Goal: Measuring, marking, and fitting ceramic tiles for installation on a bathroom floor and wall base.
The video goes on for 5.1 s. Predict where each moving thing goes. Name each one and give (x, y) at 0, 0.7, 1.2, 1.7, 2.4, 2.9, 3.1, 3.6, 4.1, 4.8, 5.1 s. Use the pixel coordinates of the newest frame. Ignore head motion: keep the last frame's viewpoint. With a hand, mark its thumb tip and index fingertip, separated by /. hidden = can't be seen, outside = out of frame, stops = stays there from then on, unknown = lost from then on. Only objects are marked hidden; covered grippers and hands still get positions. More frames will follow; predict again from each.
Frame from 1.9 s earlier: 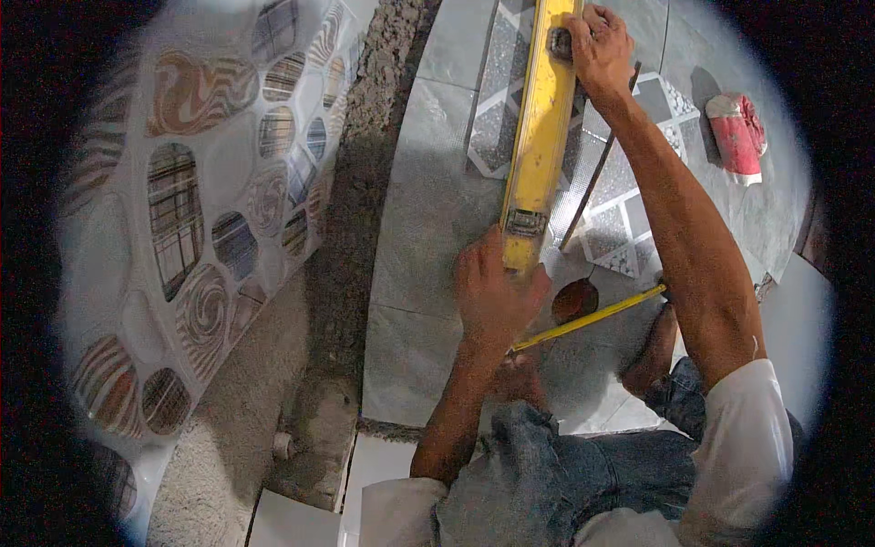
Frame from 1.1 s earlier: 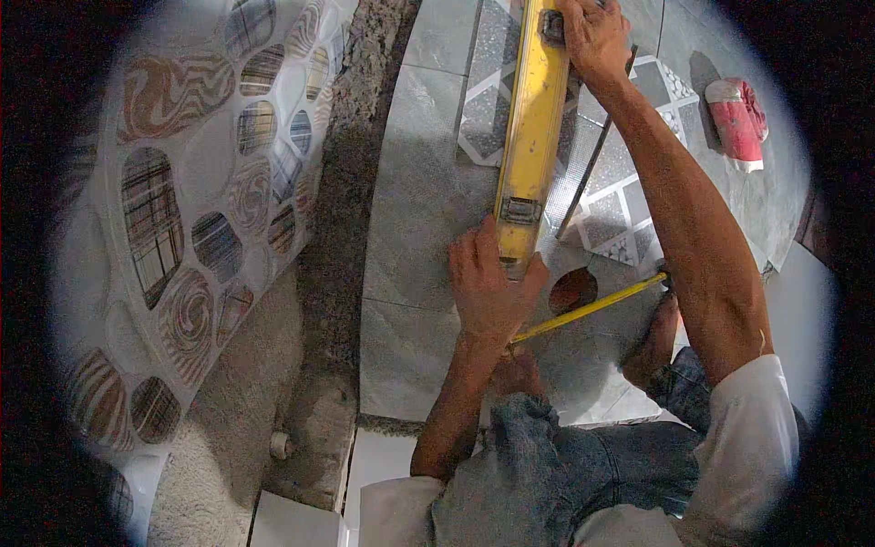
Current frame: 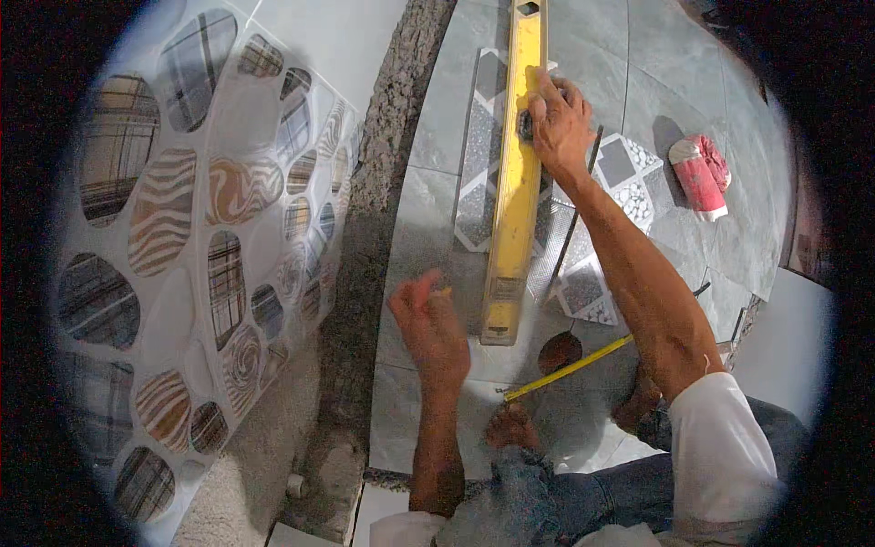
yellow spirit level: (520, 144) (520, 152) (516, 143) (514, 139) (517, 150) (523, 143) (576, 146) (614, 173) (623, 184) stops
yellow pencil: (442, 291) (487, 242) hidden hidden hidden (424, 359) (427, 376) hidden hidden hidden hidden
blue tape measure: (628, 339) (628, 339) (628, 339) (628, 339) (628, 339) (628, 339) (628, 339) (628, 339) (628, 339) (533, 417) (507, 401)
left hand: (439, 294)/(436, 283) (484, 260)/(479, 248) (486, 209)/(488, 193) (499, 60)/(493, 59) (497, 139)/(494, 131) (447, 350)/(436, 348) (427, 372)/(424, 371) (499, 379)/(487, 362) (473, 399)/(460, 387) (425, 389)/(428, 385) (414, 377)/(406, 367)
right hand: (535, 102)/(541, 76) (536, 99)/(544, 79) (534, 116)/(529, 81) (529, 117)/(527, 80) (531, 108)/(527, 75) (536, 109)/(537, 76) (589, 122)/(594, 86) (628, 148)/(633, 119) (643, 275)/(646, 231) (546, 402)/(532, 366) (515, 384)/(507, 350)

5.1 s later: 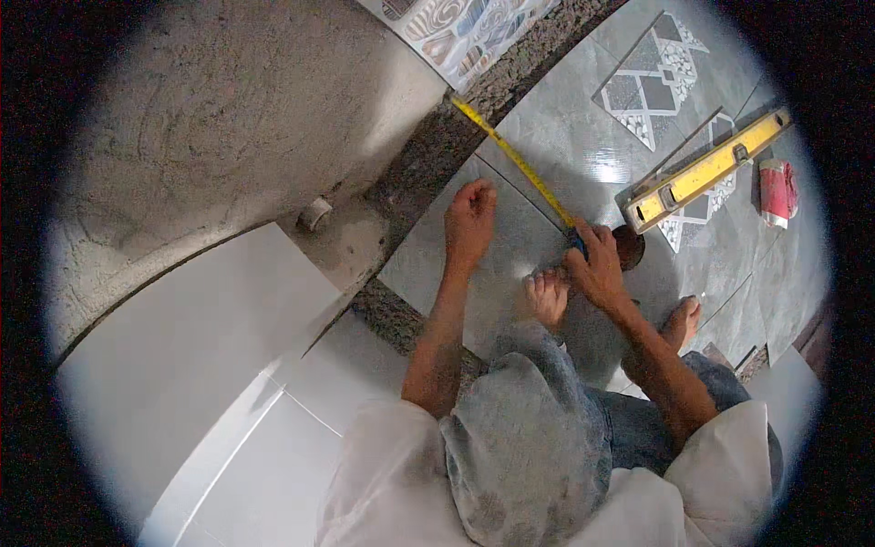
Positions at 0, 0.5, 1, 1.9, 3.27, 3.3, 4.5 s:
blue tape measure: (578, 243) (581, 221) (586, 216) (592, 216) (665, 259) (674, 261) (720, 177)
left hand: (493, 193)/(488, 185) (493, 213)/(488, 201) (483, 232)/(478, 222) (471, 246)/(468, 239) (585, 219)/(578, 188) (601, 221)/(593, 186) (600, 150)/(574, 113)
right hand: (575, 254)/(581, 221) (580, 230)/(583, 200) (581, 224)/(585, 196) (591, 229)/(590, 196) (656, 255)/(646, 223) (666, 254)/(657, 223) (716, 160)/(727, 166)

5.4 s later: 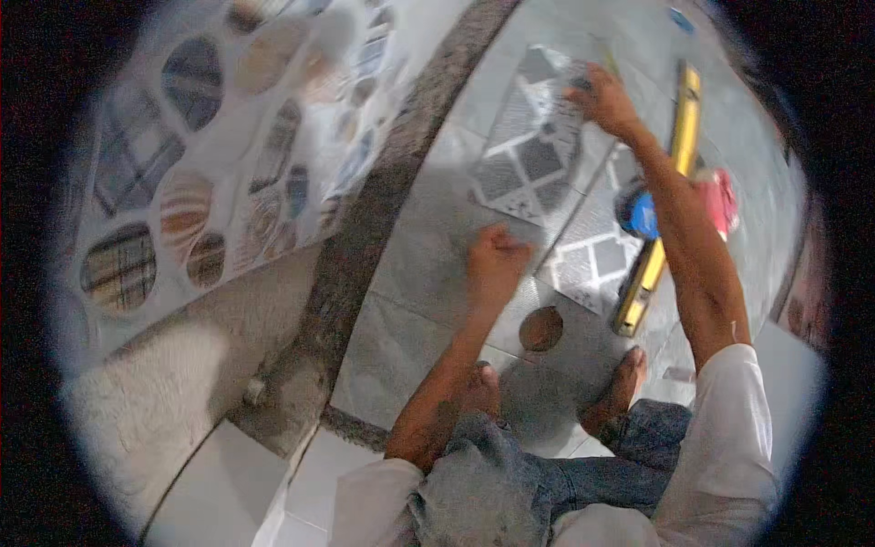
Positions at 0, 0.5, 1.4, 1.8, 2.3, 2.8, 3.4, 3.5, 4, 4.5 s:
gray patterned tile strip: (536, 137) (458, 198) (412, 213) (413, 207) (411, 210) (415, 206) (412, 208) (412, 208) (412, 208) (412, 215)
left hand: (528, 249)/(504, 229) (464, 282)/(437, 281) (412, 317)/(358, 299) (411, 321)/(361, 297) (353, 314)/(351, 308) (363, 313)/(351, 305) (362, 313)/(350, 304) (359, 313)/(349, 303) (356, 320)/(348, 308) (364, 302)/(354, 291)
right hand: (568, 97)/(582, 72) (515, 125)/(513, 96) (477, 178)/(484, 138) (474, 180)/(485, 137) (472, 187)/(485, 148) (471, 183)/(487, 149) (470, 186)/(487, 150) (469, 185)/(487, 148) (471, 185)/(486, 148) (475, 173)/(488, 140)

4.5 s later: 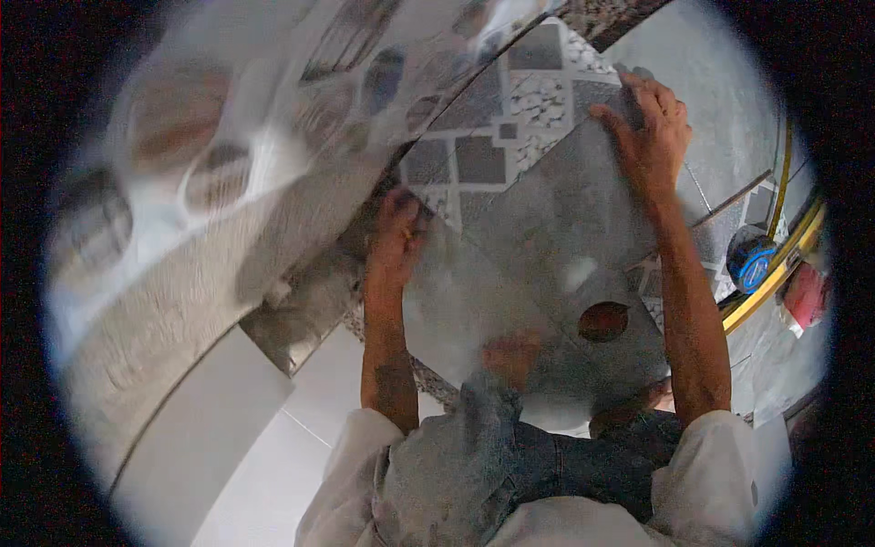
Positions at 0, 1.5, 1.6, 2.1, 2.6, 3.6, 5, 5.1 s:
yellow pencil: hidden hidden hidden (395, 172) (400, 170) (412, 166) (395, 153) (398, 154)
gray patterned tile strip: (503, 126) (504, 127) (507, 124) (510, 117) (501, 114) (492, 107) (476, 95) (475, 94)
left hand: (409, 204)/(404, 187) (431, 187)/(425, 179) (412, 187)/(414, 186) (397, 170)/(410, 167) (408, 142)/(409, 135) (421, 165)/(416, 156) (408, 153)/(406, 148) (406, 152)/(405, 149)
right hand: (598, 110)/(629, 81) (601, 101)/(629, 68) (600, 100)/(630, 69) (597, 97)/(631, 67) (594, 91)/(624, 64) (583, 85)/(619, 55) (567, 71)/(604, 40) (568, 71)/(604, 41)

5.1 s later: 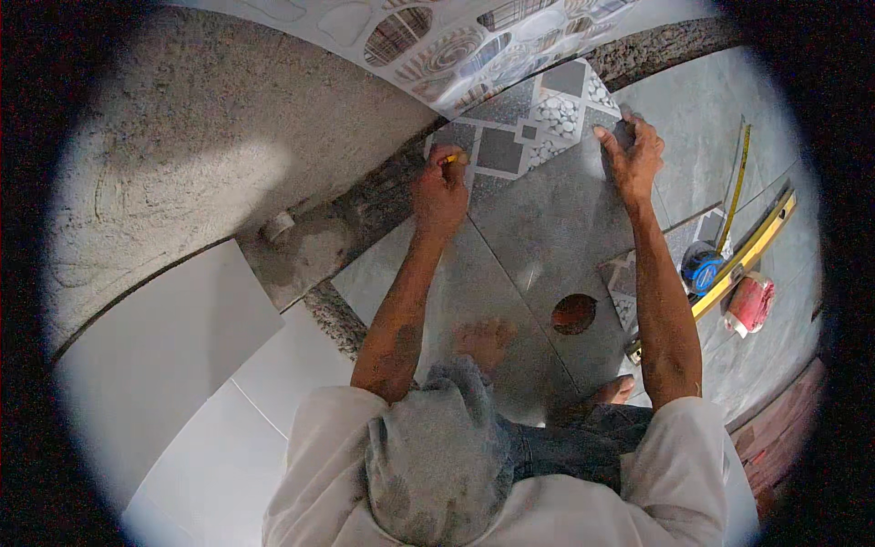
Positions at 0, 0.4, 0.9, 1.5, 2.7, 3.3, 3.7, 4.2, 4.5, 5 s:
yellow pencil: (451, 159) (417, 171) hidden hidden hidden (635, 380) (670, 352) (663, 365) (666, 364) hidden
gray patterned tile strip: (525, 130) (518, 130) (529, 146) (695, 397) (711, 378) stops
metal try square: hidden hidden (651, 464) (651, 464) (620, 448) (685, 406) (711, 380) (716, 381) (720, 377) (725, 368)
left hand: (461, 159)/(457, 156) (414, 164)/(416, 164) (405, 161)/(400, 143) (706, 359)/(702, 328) (671, 368)/(681, 357) (637, 393)/(647, 374) (663, 367)/(666, 358) (665, 376)/(661, 367) (671, 378)/(666, 366) (679, 372)/(675, 368)
right hand: (598, 132)/(627, 117) (598, 129)/(626, 110) (617, 158)/(623, 153) (677, 417)/(674, 413) (641, 442)/(654, 441) (654, 431)/(650, 428) (666, 408)/(673, 403) (667, 401)/(697, 387) (669, 398)/(695, 384) (666, 392)/(687, 377)

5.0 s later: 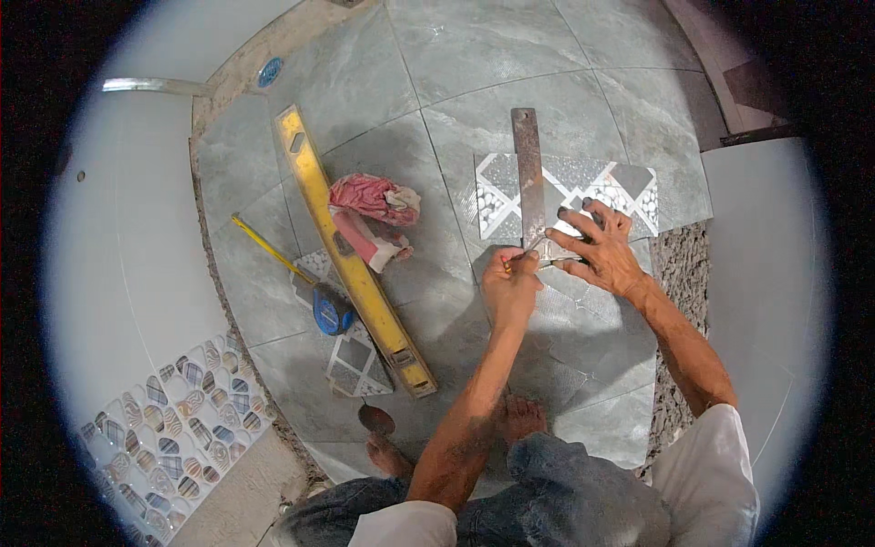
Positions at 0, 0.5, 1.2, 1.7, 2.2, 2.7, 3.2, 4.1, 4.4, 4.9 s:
yellow pencil: hidden hidden (484, 300) (476, 275) (483, 238) (481, 194) (497, 193) hidden hidden hidden
metal try square: (530, 191) (524, 192) (516, 194) (511, 195) (511, 194) (510, 195) (510, 196) (509, 196) (514, 208) (268, 336)
left hand: (534, 254)/(528, 257) (522, 257)/(519, 259) (481, 280)/(488, 272) (463, 274)/(473, 267) (489, 247)/(483, 234) (486, 195)/(483, 190) (496, 197)/(492, 192) (499, 248)/(492, 251) (437, 320)/(436, 307) (289, 363)/(297, 363)
right hand: (567, 268)/(554, 237) (558, 269)/(547, 238) (551, 273)/(539, 241) (547, 273)/(532, 240) (545, 275)/(534, 240) (544, 276)/(533, 241) (544, 276)/(533, 240) (542, 272)/(532, 239) (539, 285)/(538, 254) (468, 217)/(471, 172)

